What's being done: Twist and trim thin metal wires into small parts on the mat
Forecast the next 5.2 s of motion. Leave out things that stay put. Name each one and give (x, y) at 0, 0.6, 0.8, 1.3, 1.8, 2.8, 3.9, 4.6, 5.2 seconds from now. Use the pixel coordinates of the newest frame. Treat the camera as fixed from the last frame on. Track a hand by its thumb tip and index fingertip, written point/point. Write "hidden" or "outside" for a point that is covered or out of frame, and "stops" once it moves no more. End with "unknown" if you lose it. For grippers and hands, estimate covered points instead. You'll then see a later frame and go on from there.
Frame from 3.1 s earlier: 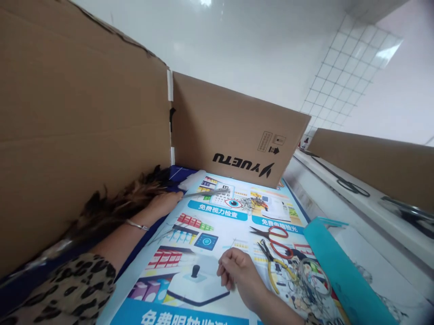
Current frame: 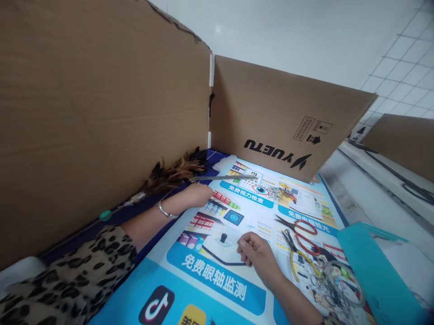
short thin metal wire: hidden hidden hidden (238, 237) (237, 236) (230, 232) (232, 235) (234, 230) (233, 231)
left hand: (210, 203)/(209, 198) (215, 202)/(215, 197) (218, 197)/(217, 194) (236, 227)/(237, 226) (236, 235)/(232, 238) unknown
right hand: (239, 240)/(239, 247) (239, 241)/(239, 247) (240, 241)/(239, 246) (238, 241)/(239, 246) (233, 241)/(235, 250) (230, 236)/(229, 240) stops

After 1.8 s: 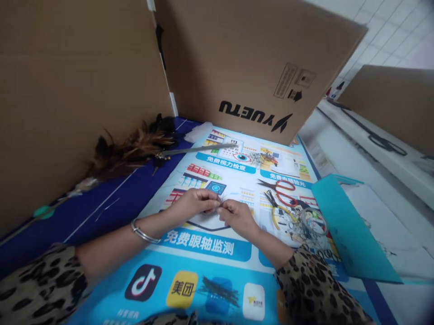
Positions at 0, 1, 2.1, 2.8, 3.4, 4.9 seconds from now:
right hand: (217, 210)/(220, 216) (214, 205)/(213, 209) (215, 206)/(211, 207) (218, 204)/(214, 206) (217, 203)/(215, 208) (216, 201)/(214, 199)

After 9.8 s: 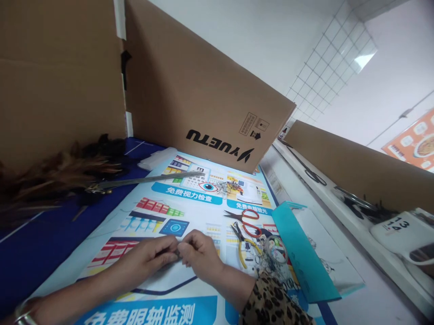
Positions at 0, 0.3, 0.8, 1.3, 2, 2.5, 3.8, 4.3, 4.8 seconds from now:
short thin metal wire: (178, 245) (178, 246) (178, 245) (180, 245) (178, 244) (173, 248) (170, 252) (169, 256) (168, 259)
left hand: (177, 252)/(167, 261) (177, 253)/(170, 261) (177, 253)/(168, 260) (177, 252)/(169, 261) (174, 250)/(173, 256) (112, 211)/(106, 210) (121, 216)/(121, 208) (114, 209)/(115, 200) (136, 181)/(136, 173)
right hand: (178, 244)/(183, 248) (178, 244)/(183, 248) (179, 243)/(184, 247) (178, 243)/(184, 247) (179, 242)/(183, 245) (173, 249)/(176, 253) (170, 255)/(171, 259) (170, 257)/(169, 262) (171, 260)/(167, 265)

